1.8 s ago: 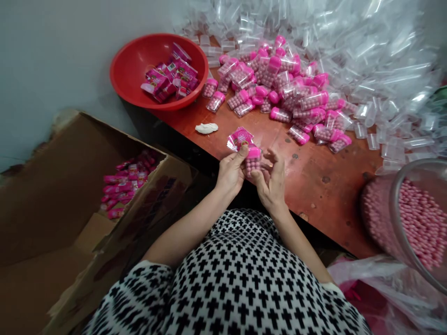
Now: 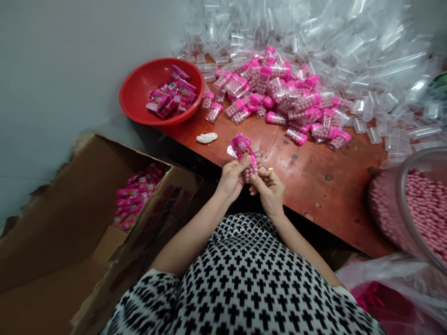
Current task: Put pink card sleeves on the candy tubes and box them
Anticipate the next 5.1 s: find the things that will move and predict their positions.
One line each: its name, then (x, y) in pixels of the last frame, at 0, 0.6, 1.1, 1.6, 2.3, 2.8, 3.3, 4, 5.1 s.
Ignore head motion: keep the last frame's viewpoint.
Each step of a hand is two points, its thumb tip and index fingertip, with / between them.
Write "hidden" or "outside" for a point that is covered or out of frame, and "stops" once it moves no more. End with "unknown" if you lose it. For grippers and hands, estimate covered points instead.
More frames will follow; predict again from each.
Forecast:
pink-capped candy tube: (250, 168) (250, 170) (250, 170) (248, 174) (253, 171) (255, 171) (257, 170) (256, 174) (217, 164)
pink card sleeve: (243, 149) (244, 149) (247, 149) (246, 155) (251, 152) (252, 148) (257, 153) (257, 162) (209, 160)
left hand: (253, 156)/(256, 161) (253, 162)/(255, 169) (258, 163)/(255, 170) (260, 165)/(257, 170) (252, 158)/(254, 167) (253, 162)/(258, 170) (248, 155)/(254, 167) (268, 173)/(267, 179) (213, 169)/(219, 172)
right hand: (252, 175)/(255, 175) (253, 177)/(255, 177) (253, 177)/(256, 176) (252, 178)/(254, 177) (254, 177)/(258, 176) (259, 174)/(260, 177) (255, 178)/(253, 177) (253, 183)/(253, 187) (246, 171)/(251, 170)

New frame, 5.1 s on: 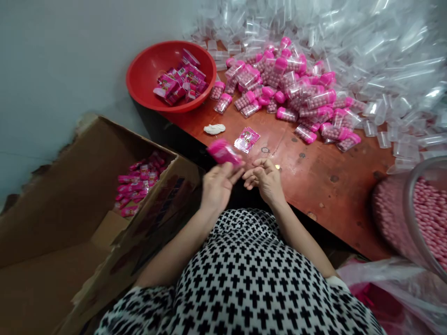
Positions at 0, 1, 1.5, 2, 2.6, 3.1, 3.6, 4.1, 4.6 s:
pink-capped candy tube: (305, 134) (305, 134) (300, 143) (295, 152) (264, 167) (261, 166) (266, 165) (264, 162) (262, 161)
pink card sleeve: (247, 140) (256, 134) (259, 156) (248, 153) (247, 150) (257, 142) (264, 142) (258, 140) (256, 140)
left hand: (224, 160)/(228, 163) (254, 144)/(255, 136) (263, 154)/(256, 159) (245, 146)/(244, 148) (244, 141)/(245, 145) (258, 139)/(256, 148) (273, 155)/(264, 164) (270, 154)/(265, 160) (266, 154)/(264, 158)
right hand: (256, 164)/(259, 165) (260, 137)/(268, 132) (294, 133)/(291, 131) (297, 147)/(305, 142) (262, 173)/(262, 179) (259, 170)/(258, 177) (264, 168)/(261, 174) stops

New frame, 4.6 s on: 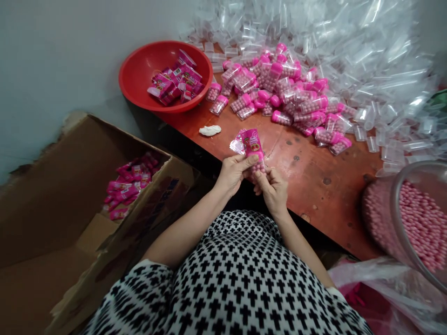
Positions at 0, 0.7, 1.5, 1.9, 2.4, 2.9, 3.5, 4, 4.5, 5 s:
pink-capped candy tube: (257, 164) (258, 168) (251, 171) (208, 158) hidden hidden hidden hidden hidden hidden
pink card sleeve: (251, 143) (253, 150) (245, 154) (196, 151) hidden hidden hidden hidden hidden hidden
pink-capped candy tube: (281, 118) (281, 118) (281, 118) (281, 118) (281, 118) (281, 118) (280, 118) (264, 151) (253, 164) (255, 163)
pink card sleeve: hidden hidden hidden (243, 140) (243, 140) (255, 145) (243, 153) (228, 142) (245, 143) (253, 140)
left hand: (261, 157)/(259, 161) (263, 163)/(258, 171) (256, 164)/(252, 172) (206, 160)/(211, 163) (245, 145)/(245, 137) (254, 152)/(252, 144) (246, 151)/(243, 157) (229, 140)/(231, 143) (243, 138)/(246, 150) (260, 146)/(254, 156)
right hand: (257, 171)/(257, 176) (257, 174)/(255, 180) (258, 176)/(257, 172) (233, 170)/(239, 171) (249, 168)/(252, 174) (257, 145)/(263, 140) (278, 122)/(279, 119) (265, 147)/(262, 151) (254, 165)/(251, 166) (257, 164)/(253, 163)

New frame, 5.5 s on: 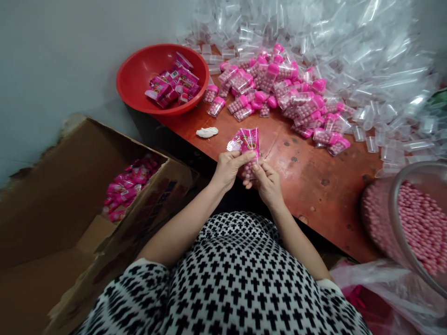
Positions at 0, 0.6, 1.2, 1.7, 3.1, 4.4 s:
pink-capped candy tube: (249, 167) (248, 160) (94, 163) hidden hidden hidden
pink card sleeve: (249, 142) (240, 141) (95, 156) hidden hidden hidden
pink-capped candy tube: (322, 137) (322, 137) (322, 137) (322, 137) (320, 143) (256, 172)
pink card sleeve: hidden hidden (238, 143) (242, 141) (241, 155) (254, 149)
left hand: (258, 152)/(252, 162) (252, 152)/(250, 157) (161, 140)/(175, 132) (240, 144)/(241, 141) (237, 154)/(238, 153) (261, 160)/(256, 167)
right hand: (253, 164)/(249, 168) (256, 166)/(256, 160) (247, 161)/(249, 167) (251, 153)/(253, 156) (313, 154)/(318, 140) (255, 175)/(256, 173)

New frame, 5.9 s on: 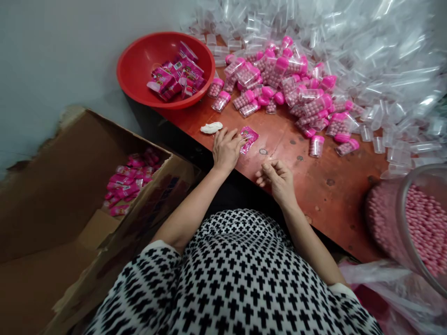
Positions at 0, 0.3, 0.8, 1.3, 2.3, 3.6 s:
pink-capped candy tube: (316, 145) (316, 145) (316, 145) (307, 157) (267, 169) hidden
pink card sleeve: (248, 139) (254, 139) (261, 159) (250, 155) (263, 145) hidden
left hand: (245, 141)/(244, 137) (249, 144)/(251, 141) (264, 161)/(259, 164) (253, 147)/(249, 153) (273, 156)/(262, 164) (225, 138)/(222, 131)
right hand: (263, 163)/(264, 169) (259, 145)/(266, 140) (279, 147)/(283, 145) (306, 157)/(301, 165) (267, 174)/(263, 173) (258, 165)/(258, 173)

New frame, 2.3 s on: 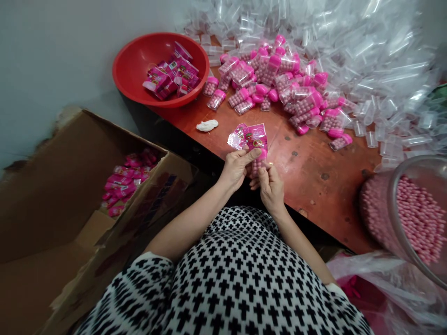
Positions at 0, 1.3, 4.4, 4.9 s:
pink card sleeve: (238, 138) (238, 138) hidden (246, 153)
left hand: (265, 149)/(256, 158) (218, 134)/(216, 127) unknown
right hand: (261, 168)/(257, 167) (252, 160)/(252, 168) unknown

